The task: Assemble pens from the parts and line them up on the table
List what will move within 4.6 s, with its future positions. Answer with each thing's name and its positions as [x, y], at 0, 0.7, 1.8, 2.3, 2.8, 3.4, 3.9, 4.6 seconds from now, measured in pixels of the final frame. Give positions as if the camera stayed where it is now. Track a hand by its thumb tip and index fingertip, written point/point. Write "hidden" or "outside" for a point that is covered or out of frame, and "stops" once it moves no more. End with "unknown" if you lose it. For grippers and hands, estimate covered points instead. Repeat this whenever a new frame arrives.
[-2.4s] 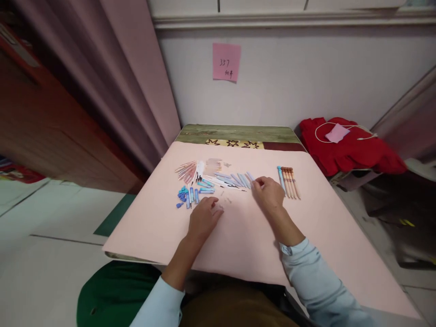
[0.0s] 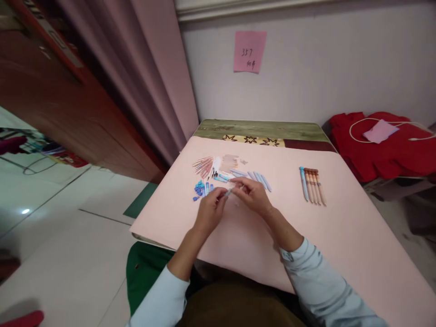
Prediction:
light blue short pen grip section: [228, 193] [207, 207] [190, 202] [201, 204] [208, 200] [211, 201] [212, 199] [214, 202]
left hand: [225, 196]/[228, 194] [205, 206]/[208, 206] [190, 202]/[191, 201] [199, 204]/[200, 203] [206, 202]/[207, 198] [210, 201]/[212, 199] [209, 199]/[210, 195] [211, 200]/[215, 199]
right hand: [233, 190]/[231, 183] [224, 217]/[227, 212] [227, 204]/[227, 204] [229, 202]/[229, 202] [245, 187]/[246, 188] [227, 204]/[228, 206] [232, 202]/[233, 202] [228, 205]/[230, 208]

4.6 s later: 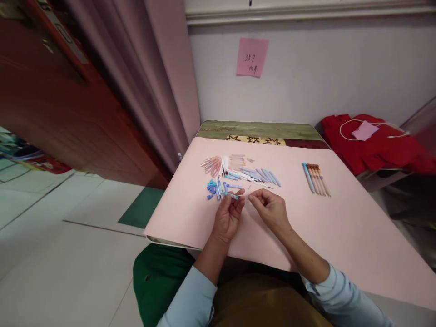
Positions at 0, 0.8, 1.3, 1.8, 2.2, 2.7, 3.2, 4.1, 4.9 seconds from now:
light blue short pen grip section: [234, 196] [234, 196] [237, 200] [229, 194] [232, 194] [230, 194] [234, 195] [236, 198] [239, 184]
small metal pen spring: hidden hidden hidden hidden [259, 191] [262, 189] [244, 191] [242, 200] hidden
left hand: [230, 194]/[234, 193] [231, 195]/[233, 196] [237, 198]/[240, 200] [226, 196]/[230, 192] [230, 195]/[233, 191] [230, 196]/[233, 192] [234, 197]/[235, 195] [238, 198]/[237, 199] [238, 187]/[242, 182]
right hand: [251, 197]/[251, 200] [249, 201]/[250, 205] [242, 205]/[247, 204] [273, 191]/[272, 193] [266, 194]/[261, 192] [266, 193]/[266, 194] [250, 190]/[250, 188] [241, 201]/[240, 200] [270, 184]/[267, 187]

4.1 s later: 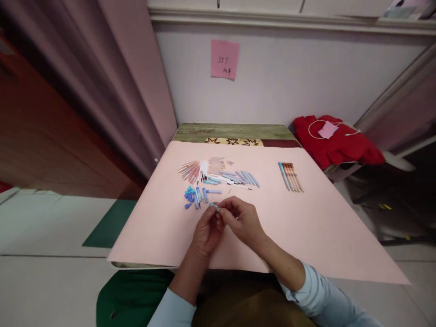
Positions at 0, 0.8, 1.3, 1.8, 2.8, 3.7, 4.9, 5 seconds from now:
light blue long pen barrel: [255, 180] [255, 180] [255, 180] [255, 180] [255, 180] [255, 178] [242, 185] [242, 185]
light blue short pen grip section: [215, 207] [218, 190] [221, 190] [229, 195] [233, 196] [223, 193] [210, 192] [211, 191]
white pen refill: hidden [238, 184] [239, 182] [241, 198] [241, 199] [231, 194] [222, 188] [223, 188]
left hand: [217, 206]/[216, 208] [218, 194]/[221, 189] [222, 191]/[226, 189] [229, 195]/[234, 195] [235, 196]/[238, 197] [225, 194]/[227, 195] [211, 193]/[214, 190] [212, 192]/[214, 190]
right hand: [217, 211]/[217, 210] [249, 188]/[248, 190] [246, 187]/[246, 190] [248, 187]/[248, 187] [242, 181]/[239, 187] [255, 183]/[255, 180] [252, 186]/[253, 185] [252, 186]/[253, 185]

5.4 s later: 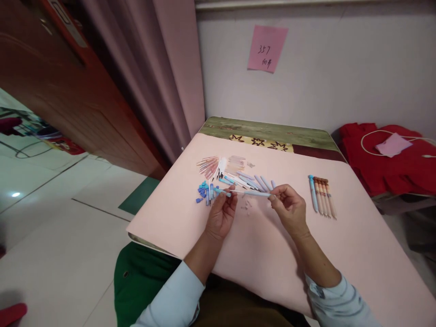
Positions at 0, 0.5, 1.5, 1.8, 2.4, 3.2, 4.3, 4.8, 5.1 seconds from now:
light blue long pen barrel: [258, 193] [264, 187] [268, 191] [264, 194] [256, 204] [252, 211] [255, 202] [272, 190] [266, 198]
light blue short pen grip section: [223, 192] [227, 193] [240, 200] [238, 199] [239, 200] [226, 193] [223, 192] [224, 192] [231, 195]
white pen refill: [236, 192] [234, 201] [242, 210] [238, 210] [232, 212] [241, 197] [239, 196] [259, 183] [253, 192]
left hand: [226, 192]/[227, 192] [230, 195]/[232, 194] [242, 203]/[246, 206] [240, 202]/[244, 204] [241, 201]/[244, 204] [228, 193]/[231, 193] [230, 193]/[231, 191] [226, 192]/[229, 191] [232, 194]/[236, 196]
right hand: [270, 197]/[272, 196] [277, 190]/[275, 186] [279, 182]/[276, 185] [273, 186]/[272, 190] [265, 200]/[259, 200] [259, 226]/[252, 219] [257, 205]/[257, 202] [272, 194]/[273, 191] [276, 203]/[278, 205]

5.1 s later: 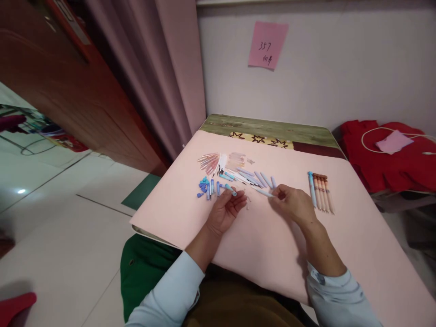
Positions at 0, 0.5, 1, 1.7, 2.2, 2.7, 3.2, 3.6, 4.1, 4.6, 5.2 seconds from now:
light blue long pen barrel: [264, 193] hidden hidden hidden hidden [271, 200] hidden hidden hidden hidden hidden
light blue short pen grip section: [230, 190] [241, 195] [239, 193] [243, 193] [227, 188] [232, 189] [231, 190] [239, 192] stops
left hand: [231, 189]/[235, 190] [241, 196]/[243, 190] [248, 197]/[244, 194] [247, 200]/[237, 186] [233, 191]/[222, 183] [235, 191]/[230, 184] [231, 191]/[230, 187] [238, 193]/[237, 191] [242, 194]/[242, 194] [238, 191]/[241, 194] [240, 193]/[240, 191]
right hand: [275, 198]/[276, 200] [256, 198]/[256, 194] [250, 197]/[251, 198] [248, 201]/[246, 199] [257, 199]/[252, 196] [242, 200]/[243, 205] [262, 188]/[263, 185] [259, 197]/[255, 197] [253, 200]/[255, 198] [253, 200]/[256, 198] [254, 199]/[254, 192]

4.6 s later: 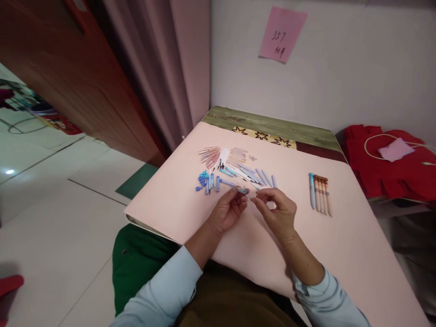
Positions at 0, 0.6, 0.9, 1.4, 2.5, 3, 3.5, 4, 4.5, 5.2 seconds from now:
light blue short pen grip section: [242, 191] [242, 190] [251, 192] [251, 191] [251, 187] [251, 190] [252, 191] [256, 198] [270, 198] [257, 188]
left hand: [239, 187]/[242, 190] [241, 189]/[241, 187] [246, 194]/[247, 188] [247, 194]/[247, 189] [247, 194]/[245, 191] [248, 194]/[245, 190] [251, 197]/[246, 190] [258, 204]/[251, 197] [244, 184]/[252, 186] [256, 190]/[252, 185]
right hand: [255, 197]/[258, 196] [256, 196]/[256, 189] [258, 195]/[258, 191] [260, 191]/[261, 187] [257, 195]/[280, 171] [260, 196]/[262, 180] [260, 190]/[259, 187] [264, 197]/[262, 199] [262, 200]/[263, 195] [261, 188]/[262, 187]

